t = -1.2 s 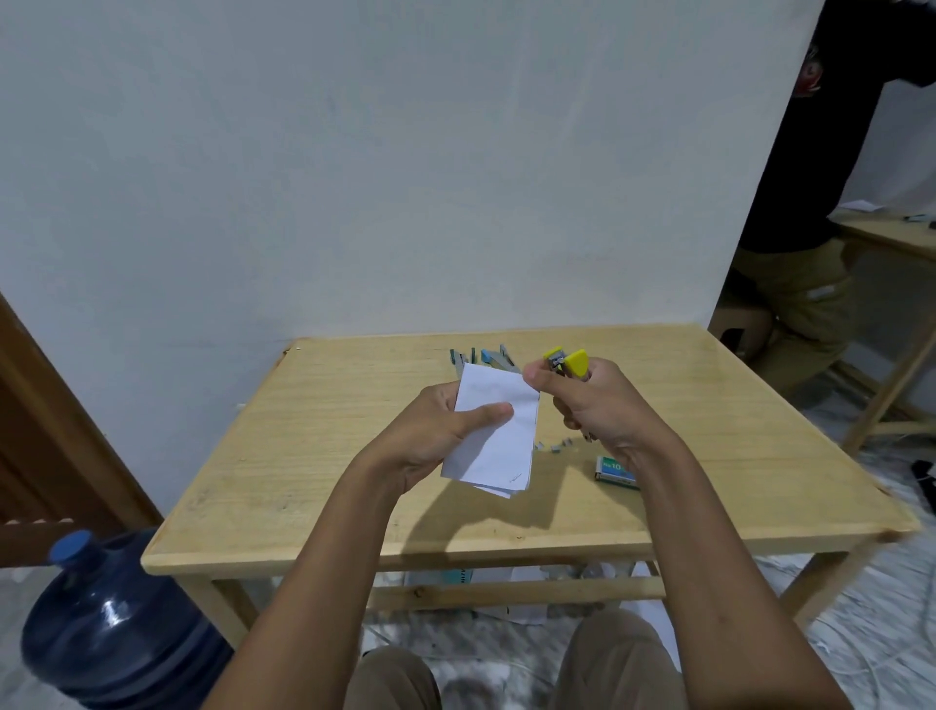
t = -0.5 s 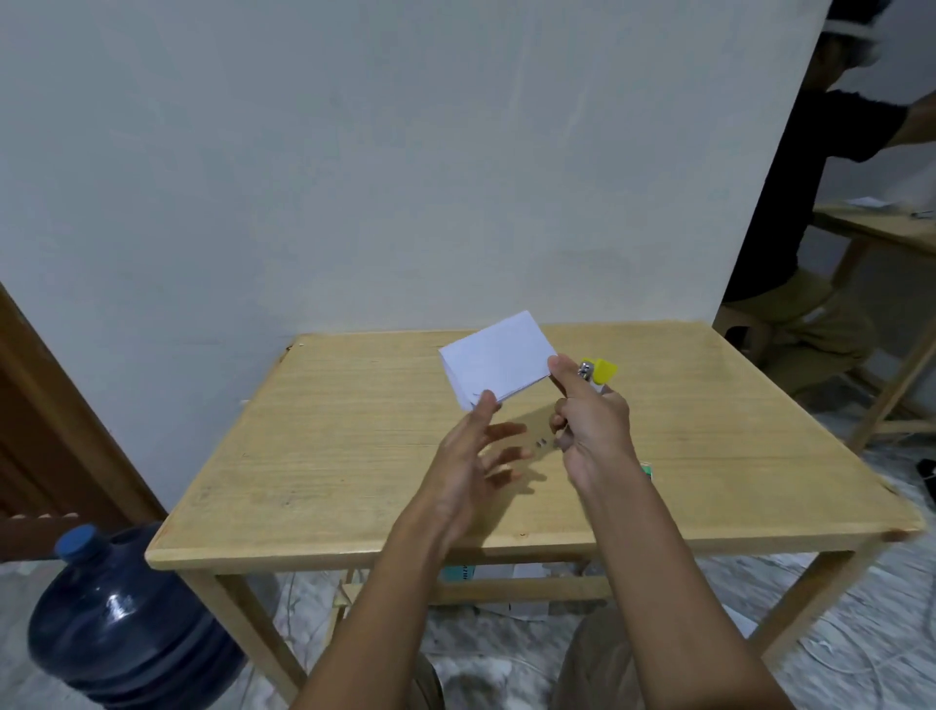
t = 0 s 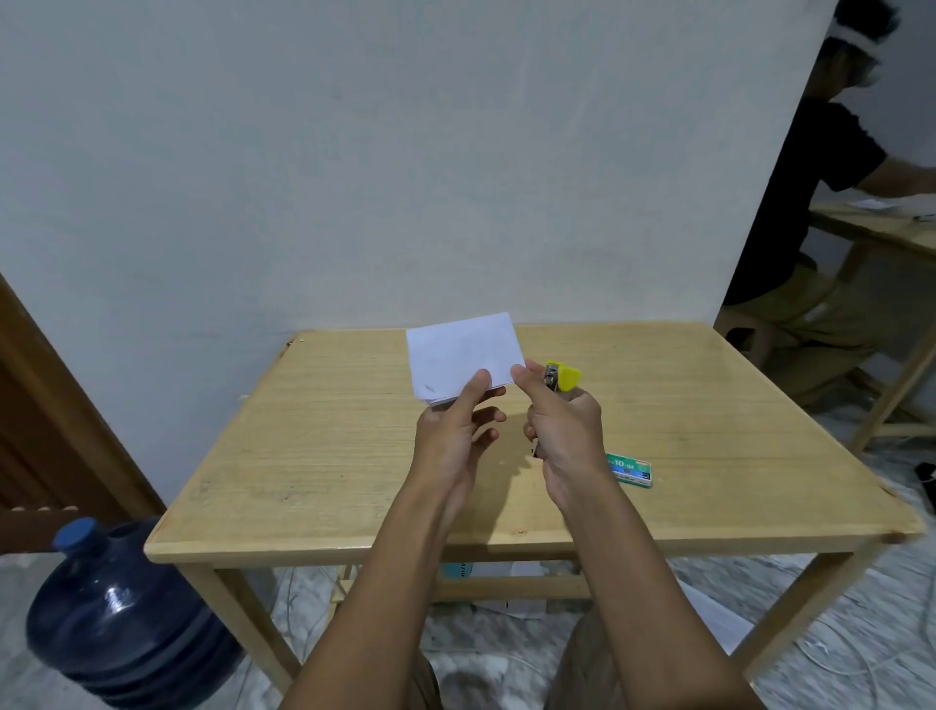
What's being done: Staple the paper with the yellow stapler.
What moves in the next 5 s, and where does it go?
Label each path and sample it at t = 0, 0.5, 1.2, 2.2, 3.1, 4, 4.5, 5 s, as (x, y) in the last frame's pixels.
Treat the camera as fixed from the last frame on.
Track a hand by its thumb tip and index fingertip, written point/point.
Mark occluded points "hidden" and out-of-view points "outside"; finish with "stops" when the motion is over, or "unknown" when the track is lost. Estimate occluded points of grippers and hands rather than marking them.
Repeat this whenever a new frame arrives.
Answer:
folded white paper: (465, 356) (463, 347) (469, 344) (460, 354) (462, 345) (452, 338) (466, 343) (474, 369)
yellow stapler: (557, 386) (546, 413) (539, 414) (520, 411) (521, 411) (504, 408) (518, 412) (544, 388)
left hand: (492, 376)/(498, 377) (489, 371)/(493, 369) (496, 383)/(493, 402) (492, 381)/(498, 381) (487, 374)/(500, 372) (514, 401)/(503, 415) (465, 352)/(468, 363) (463, 374)/(466, 375)
right hand: (516, 369)/(519, 366) (532, 370)/(507, 384) (525, 372)/(505, 397) (510, 365)/(493, 403) (504, 361)/(491, 387) (486, 363)/(473, 378) (503, 363)/(484, 388) (503, 375)/(511, 391)

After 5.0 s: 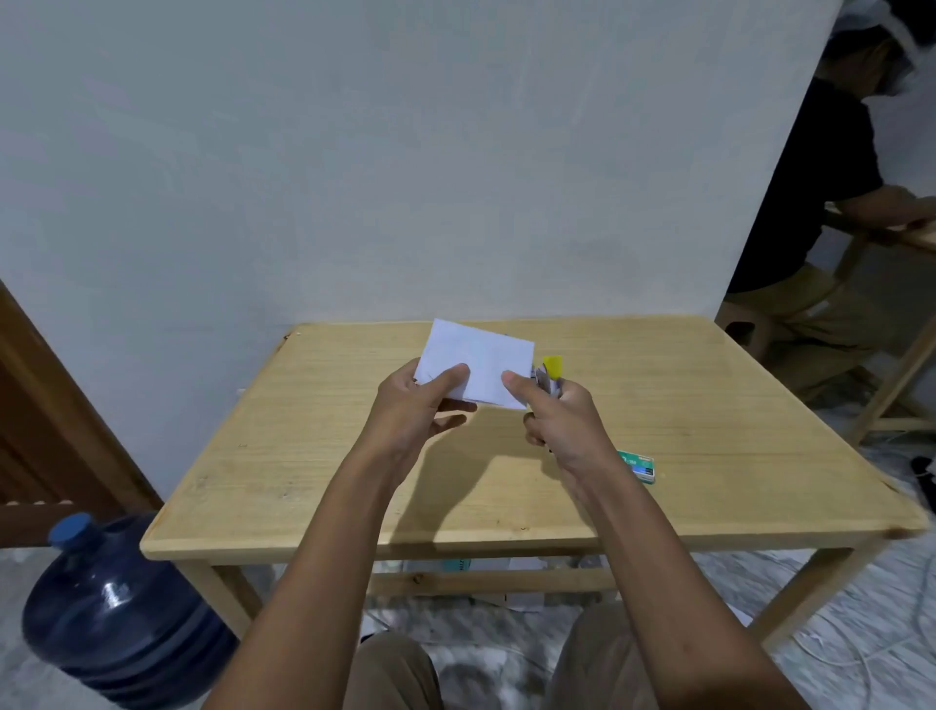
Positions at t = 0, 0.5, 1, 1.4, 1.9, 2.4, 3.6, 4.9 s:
folded white paper: (475, 363) (517, 345) (592, 357) (593, 350) stops
yellow stapler: (547, 382) (611, 368) (645, 353) (639, 350) (571, 358) (439, 363) (434, 353) (434, 353)
left hand: (465, 368)/(467, 369) (495, 358)/(502, 356) (578, 349)/(570, 339) (600, 361)/(586, 372) (437, 377)/(419, 375) (422, 390)/(403, 381) (415, 387)/(399, 378) (585, 445)/(588, 435)
right hand: (505, 369)/(513, 386) (599, 369)/(603, 396) (640, 351)/(638, 357) (638, 347)/(628, 352) (569, 355)/(559, 359) (443, 366)/(454, 371) (479, 387)/(478, 378) (602, 456)/(612, 436)

